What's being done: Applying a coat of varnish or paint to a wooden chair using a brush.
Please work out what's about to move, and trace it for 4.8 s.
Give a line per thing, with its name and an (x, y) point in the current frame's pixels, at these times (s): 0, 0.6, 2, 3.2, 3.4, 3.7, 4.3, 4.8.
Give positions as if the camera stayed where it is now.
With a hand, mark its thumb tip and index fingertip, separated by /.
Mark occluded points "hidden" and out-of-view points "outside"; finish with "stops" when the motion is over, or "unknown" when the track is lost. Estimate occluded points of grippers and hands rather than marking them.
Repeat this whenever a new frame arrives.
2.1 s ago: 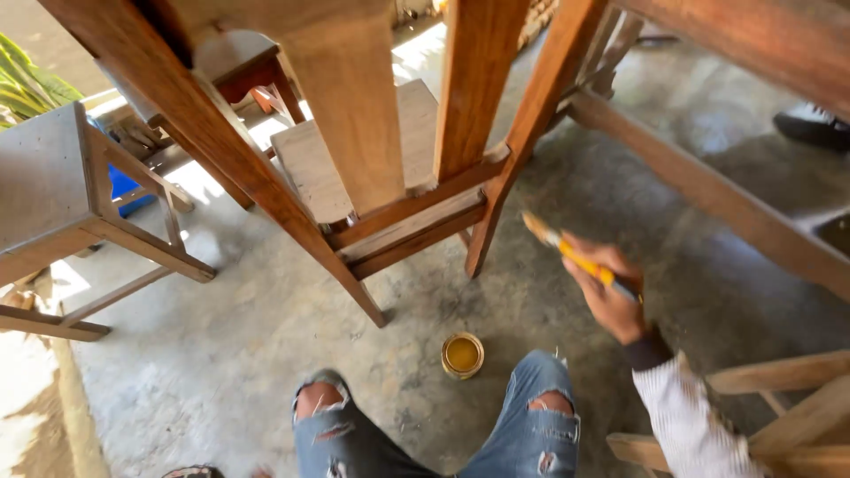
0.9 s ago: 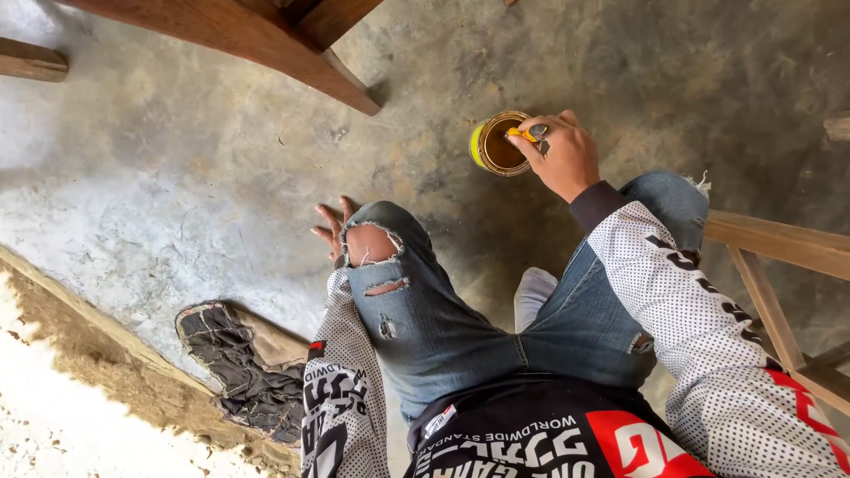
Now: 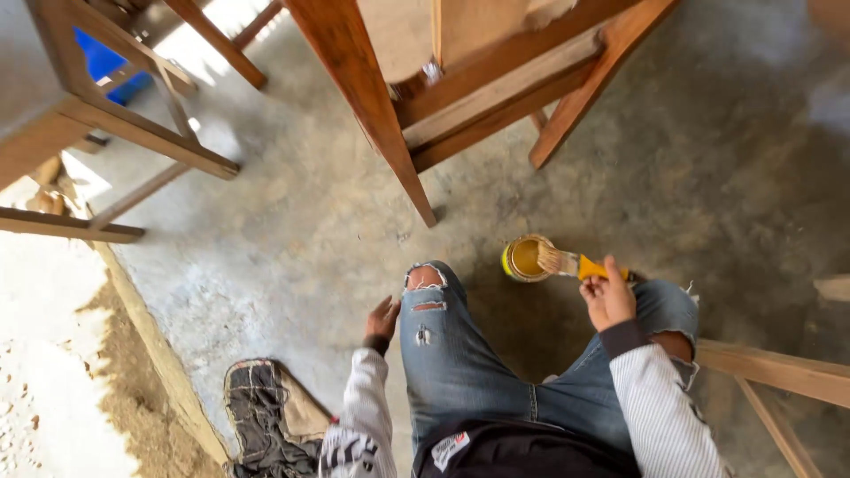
yellow-handled paintbrush: (588, 268) (651, 34) outside outside outside outside (559, 6) (522, 86)
left hand: (401, 298)/(394, 290) (463, 368)/(436, 321) (460, 354)/(431, 314) stops
right hand: (610, 258)/(601, 267) (633, 77)/(698, 57) outside outside outside outside (558, 15)/(553, 18) (520, 109)/(516, 110)

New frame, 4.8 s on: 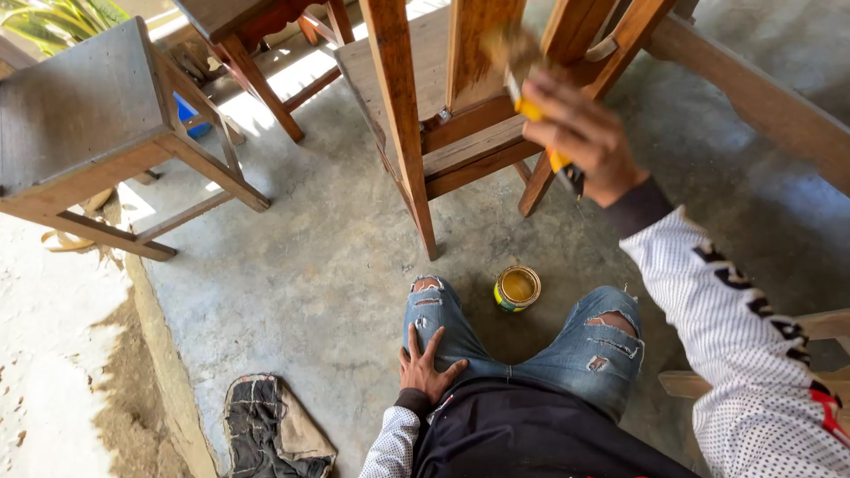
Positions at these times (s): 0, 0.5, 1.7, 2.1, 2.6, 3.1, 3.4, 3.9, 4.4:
yellow-handled paintbrush: (535, 110) outside (557, 119) (556, 127) (550, 126) (547, 148) (543, 179) (551, 173) (516, 181)
right hand: (533, 127)/(531, 124) (661, 0)/outside (558, 132)/(555, 130) (556, 139)/(553, 132) (565, 145)/(554, 138) (555, 158)/(551, 154) (536, 190)/(544, 187) (530, 191)/(535, 188) (509, 189)/(520, 188)

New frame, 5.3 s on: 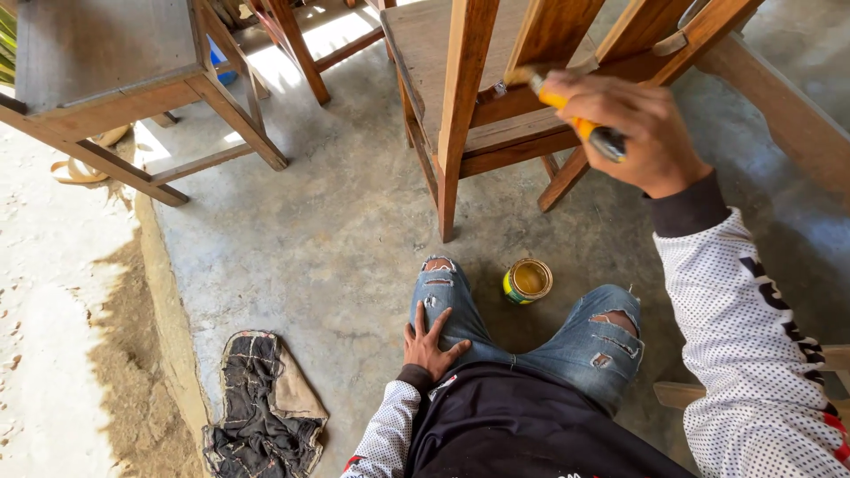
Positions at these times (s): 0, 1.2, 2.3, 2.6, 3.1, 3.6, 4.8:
yellow-handled paintbrush: (560, 104) (643, 36) (652, 50) (579, 77) (620, 18) (598, 255) (624, 323)
left hand: (469, 345)/(449, 310) (466, 341)/(446, 306) (470, 344)/(450, 308) (470, 344)/(449, 309) (471, 346)/(451, 310) (460, 278)/(450, 268) (554, 76)/(555, 64)
right hand: (571, 117)/(573, 110) (630, 67)/(640, 60) (635, 82)/(647, 81) (571, 94)/(583, 99) (593, 48)/(602, 51) (582, 264)/(588, 263) (616, 325)/(626, 325)

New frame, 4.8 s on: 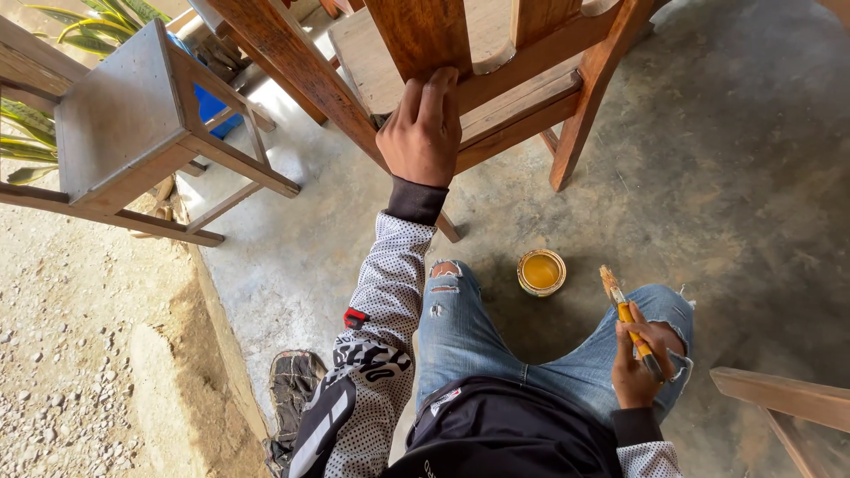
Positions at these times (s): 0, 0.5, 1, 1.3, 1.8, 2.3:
left hand: (451, 83)/(446, 71) (432, 355)/(430, 333) (435, 399)/(436, 398) (422, 374)/(415, 360) (465, 362)/(440, 329) (470, 363)/(449, 328)

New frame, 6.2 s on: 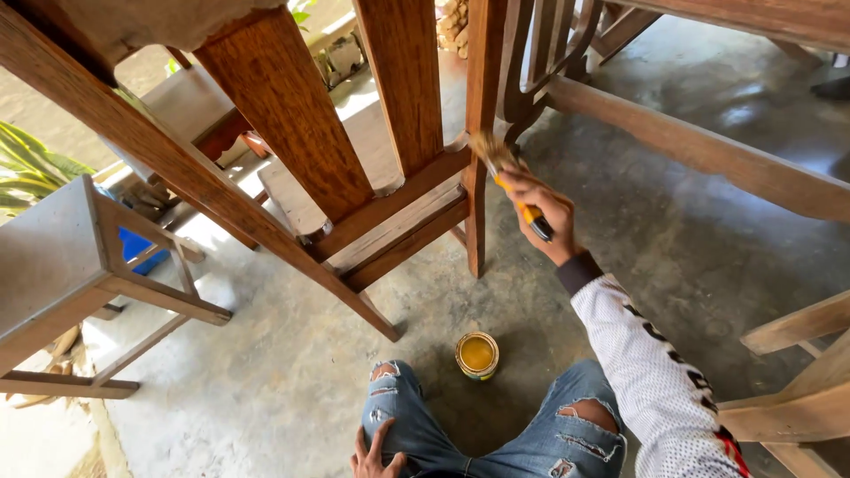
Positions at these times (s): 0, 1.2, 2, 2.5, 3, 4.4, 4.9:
yellow-handled paintbrush: (511, 186) hidden (547, 445) hidden hidden (469, 358) (492, 387)
left hand: (404, 457)/(388, 419) (405, 466)/(383, 425) outside/(349, 473) outside outside (370, 447)/(336, 420) (374, 451)/(340, 429)

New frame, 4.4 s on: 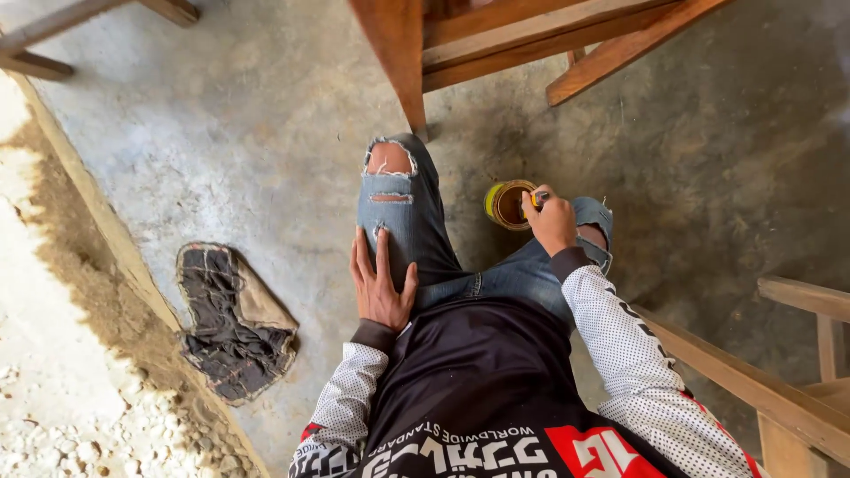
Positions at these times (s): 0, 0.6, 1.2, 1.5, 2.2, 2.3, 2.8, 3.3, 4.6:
yellow-handled paintbrush: (534, 200) (551, 242) (726, 169) (732, 64) (707, 78) (719, 70) (740, 59) (732, 97) (745, 112)
left hand: (413, 268)/(382, 231) (416, 272)/(385, 242) (427, 264)/(420, 231) stops
right hand: (526, 192)/(536, 199) (567, 210)/(557, 230) (738, 170)/(746, 157) (707, 53)/(742, 39) (683, 56)/(734, 57) (686, 53)/(734, 55) (714, 44)/(748, 47) (726, 79)/(755, 90) (722, 94)/(768, 104)

